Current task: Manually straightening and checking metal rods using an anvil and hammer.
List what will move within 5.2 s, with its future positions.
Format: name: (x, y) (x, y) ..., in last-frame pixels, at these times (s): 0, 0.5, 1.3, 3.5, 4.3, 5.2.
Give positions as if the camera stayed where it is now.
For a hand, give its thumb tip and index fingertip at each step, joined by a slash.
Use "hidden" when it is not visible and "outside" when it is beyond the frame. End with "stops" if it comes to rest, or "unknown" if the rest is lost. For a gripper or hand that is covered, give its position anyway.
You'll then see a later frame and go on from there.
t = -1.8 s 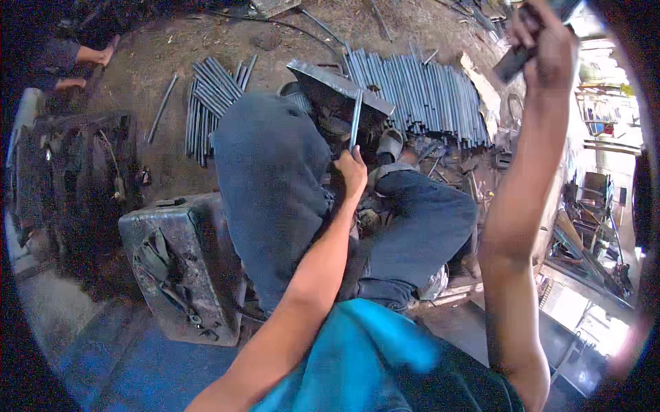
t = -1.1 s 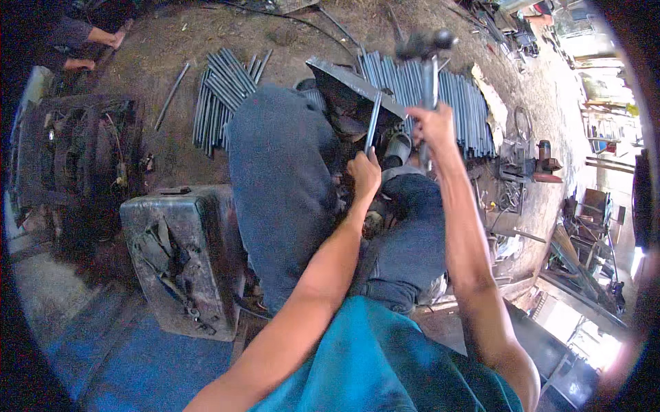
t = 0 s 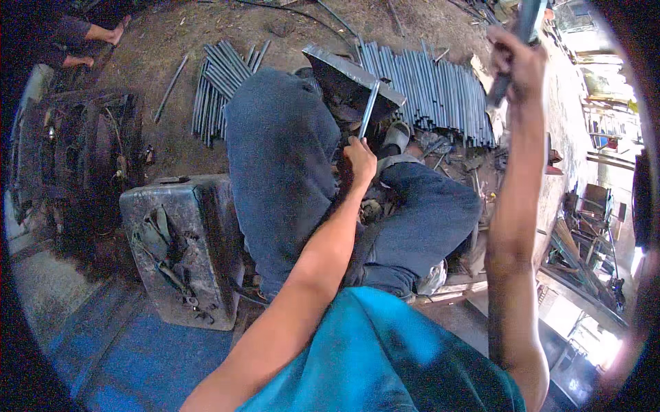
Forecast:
ball-peen hammer with metal handle: (528, 23) (399, 97) (508, 53) (452, 79) (525, 70) (588, 62)
left hand: (367, 138)/(362, 145) (368, 136)/(362, 142) (373, 137)/(367, 145) (371, 133)/(369, 156) stops
right hand: (499, 33)/(500, 38) (404, 115)/(408, 114) (456, 50)/(456, 56) (423, 80)/(427, 81) (483, 57)/(480, 58) (538, 28)/(535, 35)

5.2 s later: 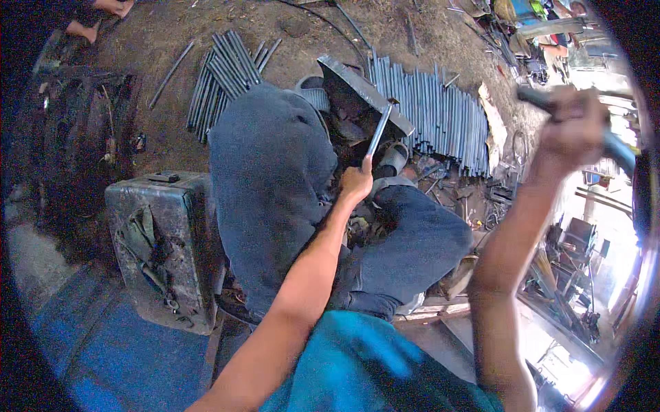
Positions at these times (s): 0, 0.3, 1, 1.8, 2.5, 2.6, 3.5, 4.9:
ball-peen hammer with metal handle: (608, 142) (448, 112) (447, 127) (427, 137) (414, 145) (411, 146) (414, 137) (397, 128)
gray metal rod: (371, 150) (374, 148) (378, 149) (371, 150) (358, 148) (357, 146) stops
left hand: (369, 153)/(360, 177) (371, 154)/(359, 175) (369, 154)/(364, 182) (365, 155)/(360, 183) (356, 155)/(345, 177) (357, 154)/(344, 176) (358, 151)/(348, 180) (360, 155)/(339, 162)
right hand: (570, 97)/(565, 102) (430, 132)/(434, 136) (446, 133)/(444, 132) unknown

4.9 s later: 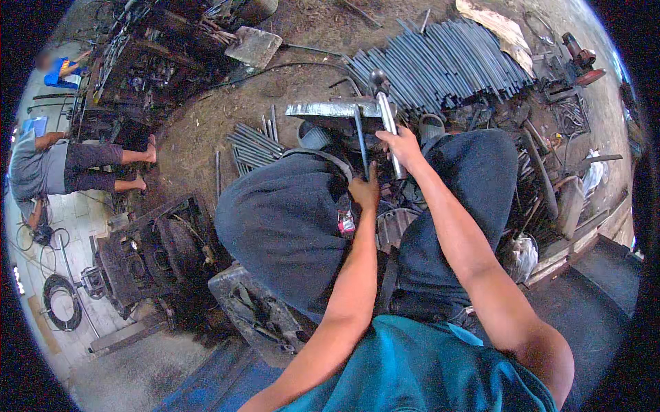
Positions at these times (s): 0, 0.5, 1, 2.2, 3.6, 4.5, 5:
ball-peen hammer with metal handle: (388, 115) (388, 115) (388, 117) (388, 116) (391, 116) (384, 114) (396, 98)
gray metal rod: (365, 157) (365, 155) (367, 154) (360, 169) (373, 157) (371, 157) (376, 151)
left hand: (374, 161)/(366, 176) (373, 164)/(365, 173) (381, 165)/(370, 175) (371, 166)/(364, 163) (379, 168)/(370, 159) (374, 162)/(382, 169) (381, 155)/(381, 170)
right hand: (378, 133)/(383, 136) (377, 133)/(382, 136) (378, 132)/(381, 135) (378, 133)/(382, 135) (380, 133)/(383, 134) (380, 126)/(382, 130) (379, 112)/(387, 114)

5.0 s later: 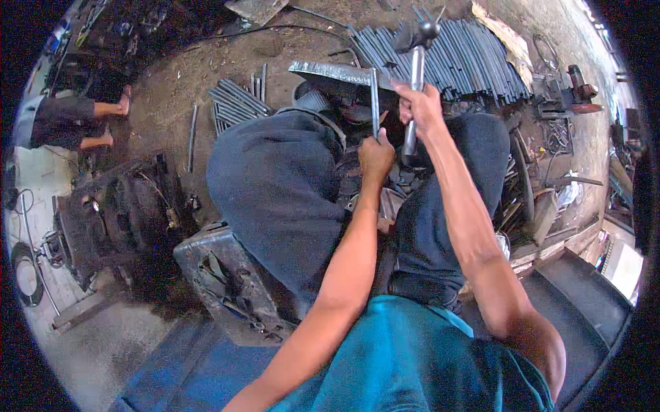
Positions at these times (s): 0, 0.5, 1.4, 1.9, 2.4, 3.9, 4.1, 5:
ball-peen hammer with metal handle: (417, 74) outside (424, 26) (399, 50) hidden hidden hidden hidden
gray metal rod: (376, 124) (376, 128) (391, 122) (377, 125) (375, 128) (378, 127) (373, 125) (370, 125)
left hand: (382, 129)/(377, 144) (385, 129)/(383, 147) (394, 124)/(392, 145) (380, 127)/(381, 148) (378, 131)/(377, 153) (360, 133)/(369, 153) (372, 129)/(380, 152) (368, 127)/(378, 148)
right hand: (396, 83)/(403, 88) outside unknown

